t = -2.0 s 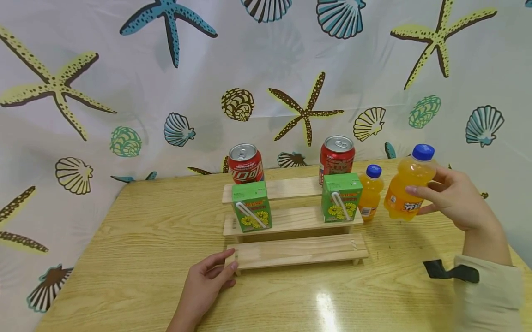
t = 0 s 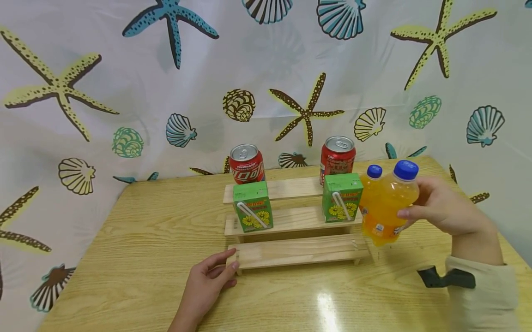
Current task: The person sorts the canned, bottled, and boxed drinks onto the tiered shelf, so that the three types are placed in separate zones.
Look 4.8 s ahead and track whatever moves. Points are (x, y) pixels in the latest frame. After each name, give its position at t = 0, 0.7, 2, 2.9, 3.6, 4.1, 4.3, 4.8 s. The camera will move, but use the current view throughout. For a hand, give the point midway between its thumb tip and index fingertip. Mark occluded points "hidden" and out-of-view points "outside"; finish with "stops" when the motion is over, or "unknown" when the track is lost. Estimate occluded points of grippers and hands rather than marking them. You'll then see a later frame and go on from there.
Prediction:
orange soda bottle with blue cap: (391, 207) (372, 220) (329, 231) (302, 229) (280, 235) (269, 236) (264, 237) (259, 236)
right hand: (365, 200) (349, 213) (307, 219) (282, 217) (262, 224) (252, 224) (248, 226) (243, 226)

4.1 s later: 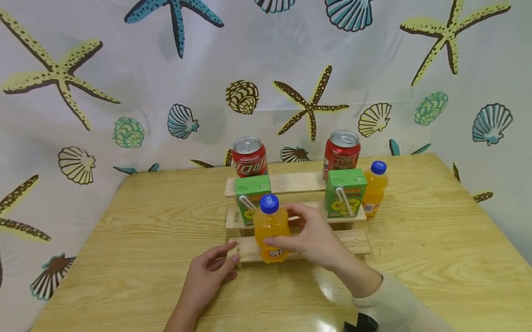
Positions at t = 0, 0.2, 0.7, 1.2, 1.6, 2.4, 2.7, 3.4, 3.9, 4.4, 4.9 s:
orange soda bottle with blue cap: (271, 231) (267, 232) (262, 230) stops
right hand: (254, 219) (250, 220) (245, 220) (245, 219) (244, 220) (254, 225) (257, 222) (271, 212) (291, 200) (314, 188) (345, 176)

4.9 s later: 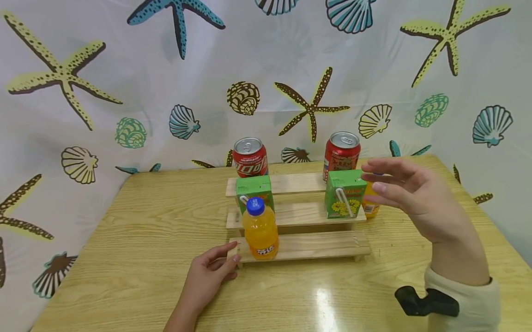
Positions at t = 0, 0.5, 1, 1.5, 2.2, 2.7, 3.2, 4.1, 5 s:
orange soda bottle with blue cap: (371, 202) (371, 202) (371, 202) (371, 202) (371, 202) (371, 202) (371, 202) (374, 192) (374, 191)
right hand: (345, 177) (349, 174) (351, 172) (351, 170) (354, 166) (355, 165) (351, 167) (348, 173) (343, 179)

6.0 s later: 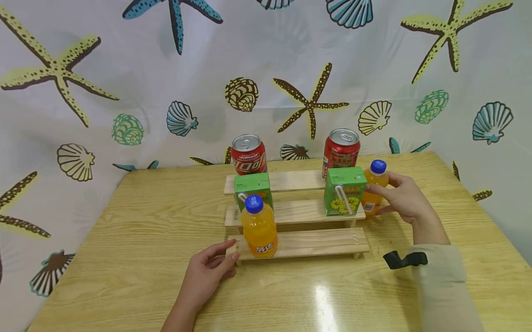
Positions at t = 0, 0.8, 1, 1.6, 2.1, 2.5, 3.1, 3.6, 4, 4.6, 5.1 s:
orange soda bottle with blue cap: (374, 189) (381, 190) (383, 193) (387, 199) (388, 207) (382, 212) (369, 220) (358, 223) (352, 225) stops
right hand: (342, 177) (350, 177) (353, 181) (356, 188) (355, 194) (351, 199) (339, 206) (329, 206) (323, 209) (319, 208) (318, 211)

